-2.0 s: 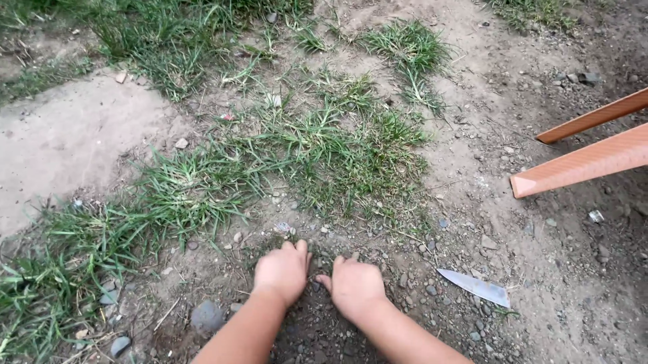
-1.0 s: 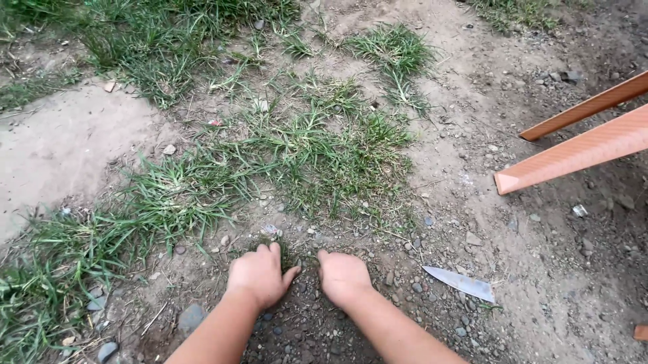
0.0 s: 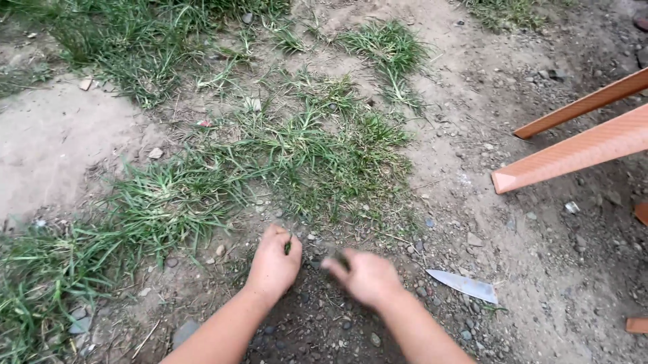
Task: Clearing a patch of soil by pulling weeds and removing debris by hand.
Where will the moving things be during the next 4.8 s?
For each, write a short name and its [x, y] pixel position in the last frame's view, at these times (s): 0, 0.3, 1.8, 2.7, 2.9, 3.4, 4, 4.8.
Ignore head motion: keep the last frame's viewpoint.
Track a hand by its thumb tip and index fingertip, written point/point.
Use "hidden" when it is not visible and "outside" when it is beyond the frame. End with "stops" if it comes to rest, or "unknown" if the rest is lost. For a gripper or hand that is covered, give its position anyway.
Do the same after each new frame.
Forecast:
clump of weeds with dirt: [288, 247] [296, 246] [199, 220] outside hidden hidden hidden hidden
left hand: [298, 240]/[292, 247] [305, 244]/[303, 250] [183, 193]/[203, 190] outside unknown
right hand: [330, 254]/[345, 261] [334, 274]/[338, 273] [187, 210]/[190, 184] outside unknown

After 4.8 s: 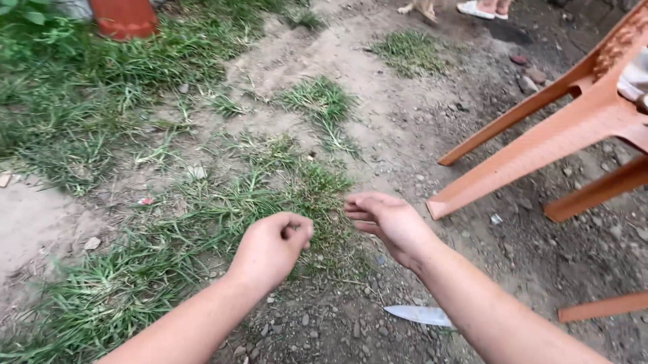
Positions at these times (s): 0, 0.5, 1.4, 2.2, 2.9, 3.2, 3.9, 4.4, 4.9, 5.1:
left hand: [308, 230]/[309, 230] [338, 244]/[344, 203] [240, 284]/[223, 259] [234, 288]/[213, 259] [238, 279]/[203, 257] [227, 280]/[207, 261] [231, 281]/[211, 264] [248, 277]/[223, 248] [260, 257]/[245, 244] [261, 258]/[247, 246]
right hand: [363, 199]/[350, 200] [363, 186]/[317, 198] [251, 284]/[262, 257] [289, 251]/[285, 252] [241, 270]/[238, 262] [227, 264]/[229, 273] [306, 245]/[311, 255] [269, 259]/[280, 236] [271, 242]/[277, 252] [306, 220]/[305, 238]

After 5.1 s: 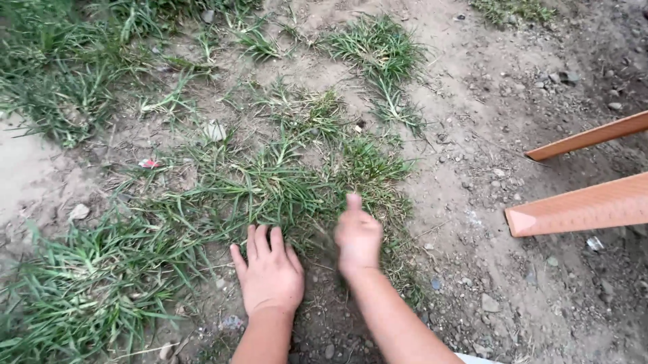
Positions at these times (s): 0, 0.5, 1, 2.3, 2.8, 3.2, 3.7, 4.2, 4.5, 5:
handful of grass with long blades: hidden hidden hidden [360, 238] [336, 197] [333, 195] [373, 189] [367, 163] [371, 168] [399, 250]
left hand: [289, 246]/[274, 227] [291, 241]/[274, 223] [294, 243]/[276, 225] [303, 241]/[274, 222] [295, 242]/[275, 222] [294, 242]/[274, 223] [292, 239]/[271, 219] [293, 240]/[274, 221] [292, 240]/[276, 218] [288, 243]/[269, 220]
right hand: [349, 206]/[346, 229] [331, 246]/[349, 214] [367, 207]/[366, 234] [357, 247]/[366, 251] [330, 201]/[332, 194] [317, 182]/[328, 199] [354, 184]/[367, 187] [356, 158]/[364, 180] [364, 160]/[366, 184] [402, 224]/[397, 254]

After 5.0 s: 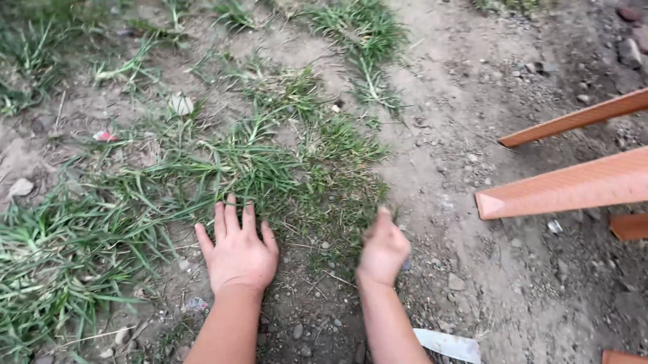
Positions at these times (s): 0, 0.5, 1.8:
handful of grass with long blades: [377, 231] [447, 308] [133, 283]
left hand: [264, 222]/[246, 198] [244, 196]/[247, 198] [110, 241]/[129, 235]
right hand: [381, 205]/[375, 235] [486, 272]/[477, 307] [158, 190]/[126, 227]

